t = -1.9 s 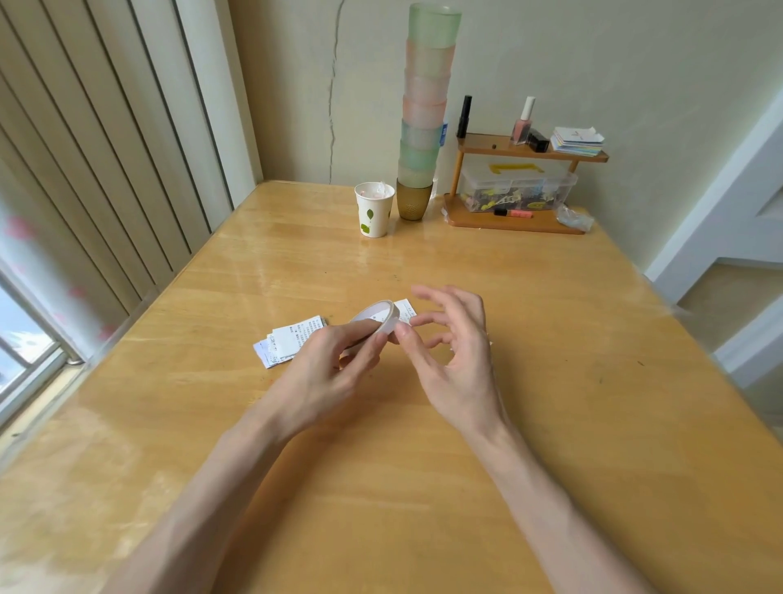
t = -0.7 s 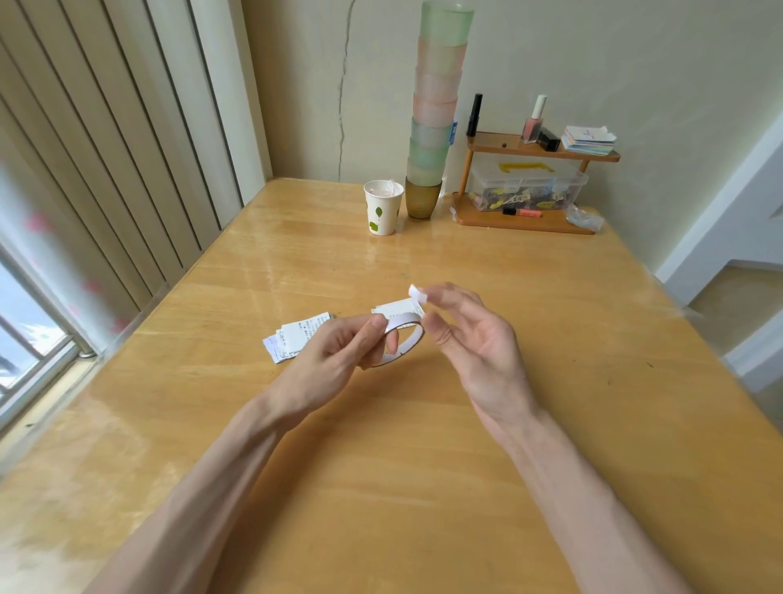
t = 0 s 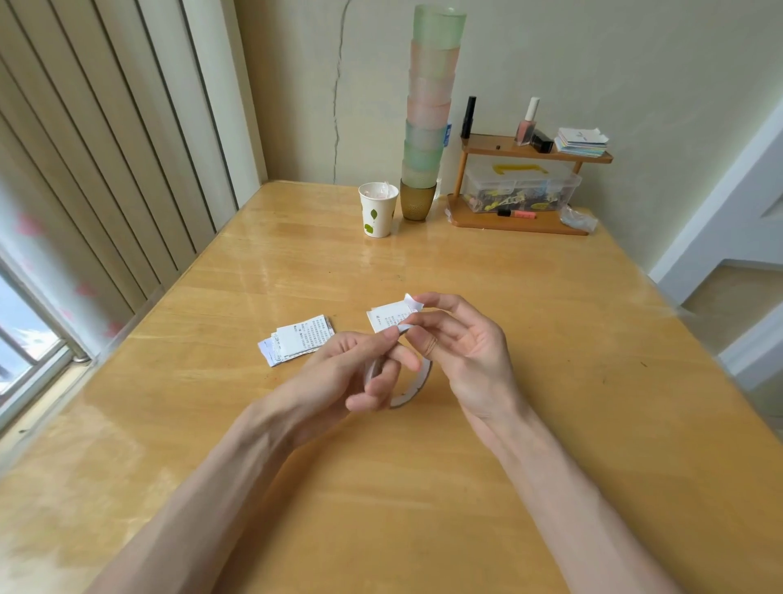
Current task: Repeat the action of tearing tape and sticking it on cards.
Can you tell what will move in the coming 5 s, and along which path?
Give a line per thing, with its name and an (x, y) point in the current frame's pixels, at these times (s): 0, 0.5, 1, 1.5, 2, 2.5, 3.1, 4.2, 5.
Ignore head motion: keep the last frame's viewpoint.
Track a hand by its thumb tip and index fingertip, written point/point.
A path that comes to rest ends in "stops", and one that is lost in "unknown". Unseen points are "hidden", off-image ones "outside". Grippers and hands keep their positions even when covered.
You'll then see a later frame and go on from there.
white tape roll: (404, 371) (369, 330) (358, 337) (323, 322) (331, 324) (333, 325) (335, 326) (323, 319) (326, 321)
small piece of white tape: (414, 301) (413, 313) (413, 318) (399, 321) (390, 312) (390, 313) (390, 314) (381, 304) (380, 305)
left hand: (396, 328)/(422, 371) (356, 312)/(386, 284) (376, 303)/(404, 310) (389, 315)/(376, 323) (392, 318)/(386, 328) (392, 317)/(389, 325) (388, 315)/(389, 326) (379, 312)/(375, 321) (382, 313)/(379, 320)
right hand: (406, 331)/(413, 302) (421, 316)/(412, 314) (422, 320)/(416, 321) (422, 329)/(397, 321) (422, 324)/(390, 312) (420, 325)/(390, 314) (420, 328)/(391, 314) (403, 338)/(382, 305) (403, 339)/(381, 308)

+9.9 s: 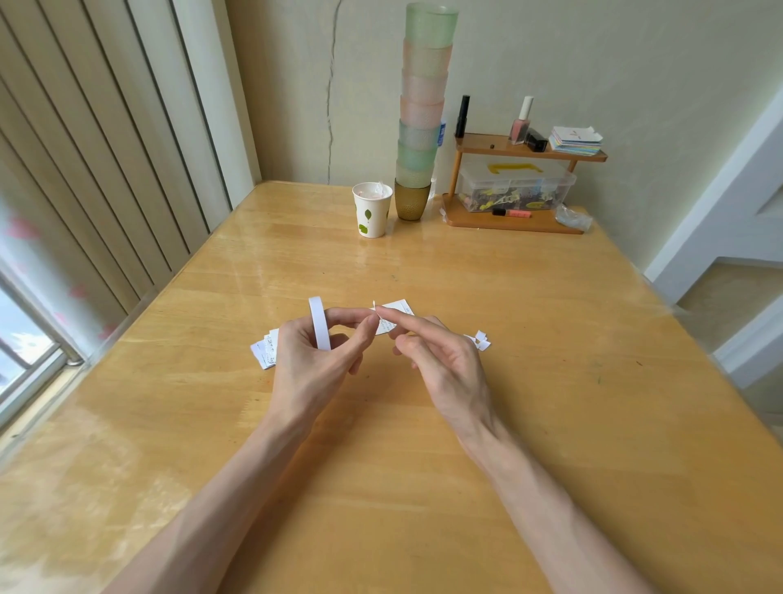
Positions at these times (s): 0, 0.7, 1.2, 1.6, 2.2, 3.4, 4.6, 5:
small piece of white tape: (373, 306) (372, 310) (386, 316) (378, 309) stops
right hand: (401, 339)/(378, 310) (401, 341)/(376, 312) (419, 325)/(387, 317) (409, 335)/(379, 312) (404, 339)/(377, 311) stops

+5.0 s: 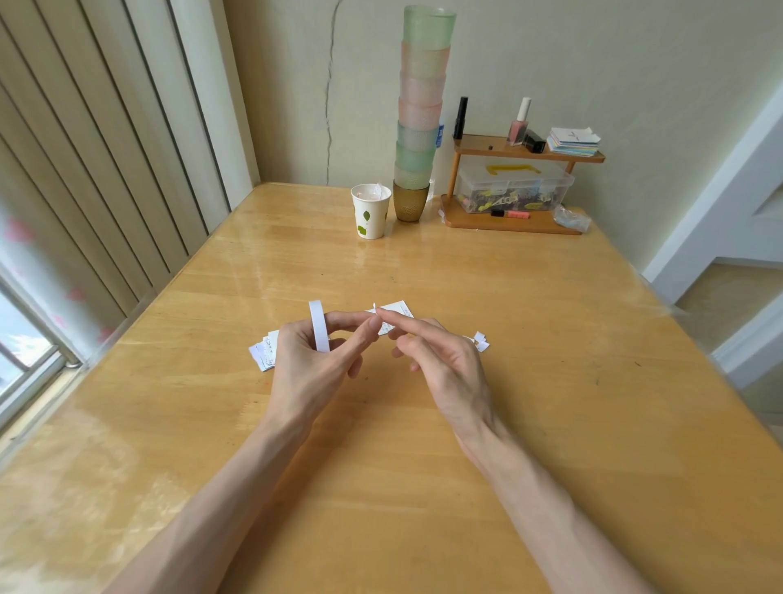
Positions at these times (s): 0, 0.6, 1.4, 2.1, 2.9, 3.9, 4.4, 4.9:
small piece of white tape: (374, 309) (374, 308) (374, 309) (371, 317) (391, 325) (398, 324) (391, 321) (377, 312)
left hand: (374, 315)/(374, 323) (374, 316)/(374, 324) (373, 318)/(374, 324) (374, 328)/(370, 336) (384, 323)/(381, 336) (375, 319)/(378, 322) (390, 328)/(384, 333) (380, 320)/(377, 329)
right hand: (402, 340)/(377, 313) (402, 340)/(377, 313) (401, 340)/(376, 312) (400, 343)/(373, 319) (399, 339)/(392, 328) (407, 337)/(399, 330) (415, 337)/(389, 320) (410, 340)/(383, 312)

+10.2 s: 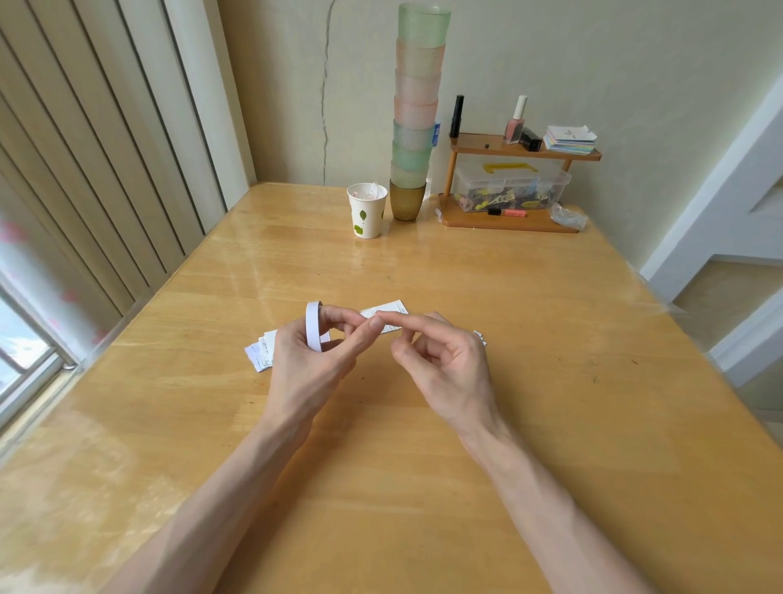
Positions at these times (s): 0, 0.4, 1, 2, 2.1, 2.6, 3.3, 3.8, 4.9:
small piece of white tape: (377, 314) (400, 321) (389, 319) (374, 312) (374, 312) (370, 315) (374, 320) (383, 323) (370, 309)
left hand: (377, 319)/(365, 330) (361, 309)/(364, 320) (382, 323)/(380, 330) (374, 320)/(374, 331) (374, 320)/(374, 331) (374, 320)/(373, 331) (372, 327)/(370, 340) (376, 324)/(377, 342) (372, 320)/(373, 318)
right hand: (399, 341)/(383, 315) (408, 325)/(403, 328) (411, 335)/(384, 320) (404, 340)/(375, 314) (404, 341)/(375, 313) (403, 342)/(372, 316) (402, 340)/(371, 327) (400, 338)/(376, 329) (394, 346)/(374, 311)

